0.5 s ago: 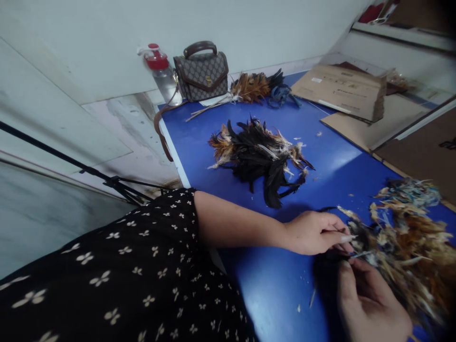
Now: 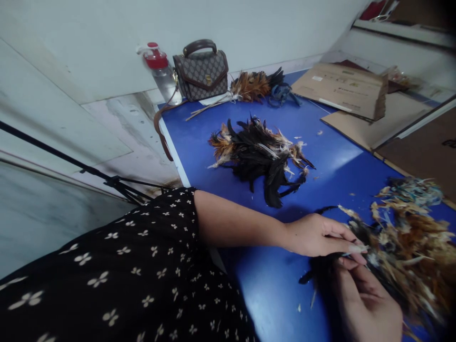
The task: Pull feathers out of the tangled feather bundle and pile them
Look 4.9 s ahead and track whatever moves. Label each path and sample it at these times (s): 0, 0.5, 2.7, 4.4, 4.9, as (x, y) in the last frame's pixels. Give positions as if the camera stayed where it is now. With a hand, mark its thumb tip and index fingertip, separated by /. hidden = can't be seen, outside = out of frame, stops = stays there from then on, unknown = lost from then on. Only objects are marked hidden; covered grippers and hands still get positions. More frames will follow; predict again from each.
small bunch of dark feathers: (328, 261) (323, 252) (330, 246) (319, 249) (329, 254)
left hand: (371, 257)/(360, 251) (379, 252)/(351, 248) (358, 240)/(353, 239) (357, 230)/(348, 239) (370, 241)/(356, 238)
right hand: (335, 263)/(334, 260) (356, 263)/(361, 260) (347, 262)/(356, 262) unknown

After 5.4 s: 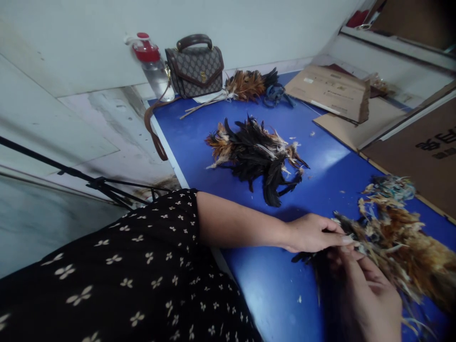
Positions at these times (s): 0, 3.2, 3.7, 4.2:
small bunch of dark feathers: (319, 255) (314, 247) (317, 244) (322, 261)
tangled brown feather bundle: (400, 239) hidden (409, 249) (409, 249)
left hand: (365, 247)/(347, 247) (357, 239)/(342, 242) (357, 231)/(342, 237) (372, 263)/(350, 257)

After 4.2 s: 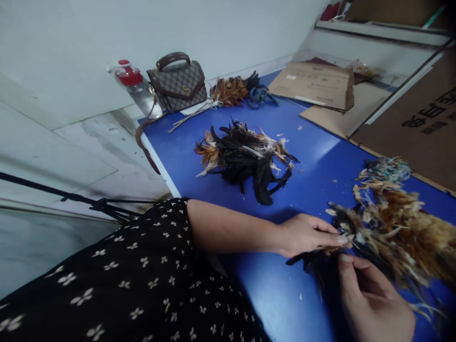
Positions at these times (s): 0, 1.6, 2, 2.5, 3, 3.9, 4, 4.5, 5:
small bunch of dark feathers: (318, 254) (306, 263) (305, 262) (302, 263) (309, 260) (333, 267) (329, 262) (314, 196) (315, 220)
left hand: (365, 249)/(346, 246) (362, 271)/(342, 262) (367, 273)/(342, 264) (359, 296)/(341, 278) (356, 271)/(344, 268) (372, 272)/(361, 265) (372, 270)/(355, 261) (317, 176)/(319, 180) (327, 198)/(322, 201)
right hand: (340, 256)/(342, 263) (351, 261)/(362, 258) (351, 268)/(356, 259) (348, 271)/(351, 268) (348, 273)/(351, 257) (349, 261)/(332, 271) (349, 262)/(333, 279) unknown

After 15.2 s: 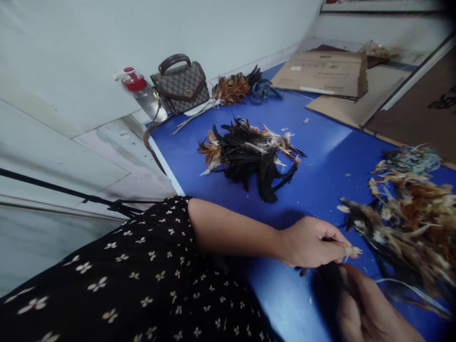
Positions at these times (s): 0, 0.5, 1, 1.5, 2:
small bunch of dark feathers: (324, 265) (323, 254) (324, 256) stops
white string: hidden (396, 279) (400, 283) (417, 291) (418, 292)
left hand: (361, 263)/(354, 260) (376, 258)/(362, 256) (371, 268)/(362, 252) (378, 272)/(367, 262) (373, 268)/(364, 257)

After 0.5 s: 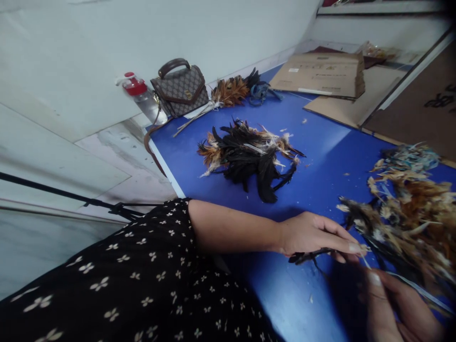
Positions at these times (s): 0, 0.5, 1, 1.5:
white string: (395, 276) (399, 280) (415, 287) (417, 289)
left hand: (375, 256)/(361, 254) (369, 265)/(361, 250) (376, 269)/(366, 260) (371, 265)/(363, 256)
right hand: (366, 280)/(368, 272) (351, 278)/(364, 271) (350, 274)/(357, 272) (356, 280)/(366, 269)

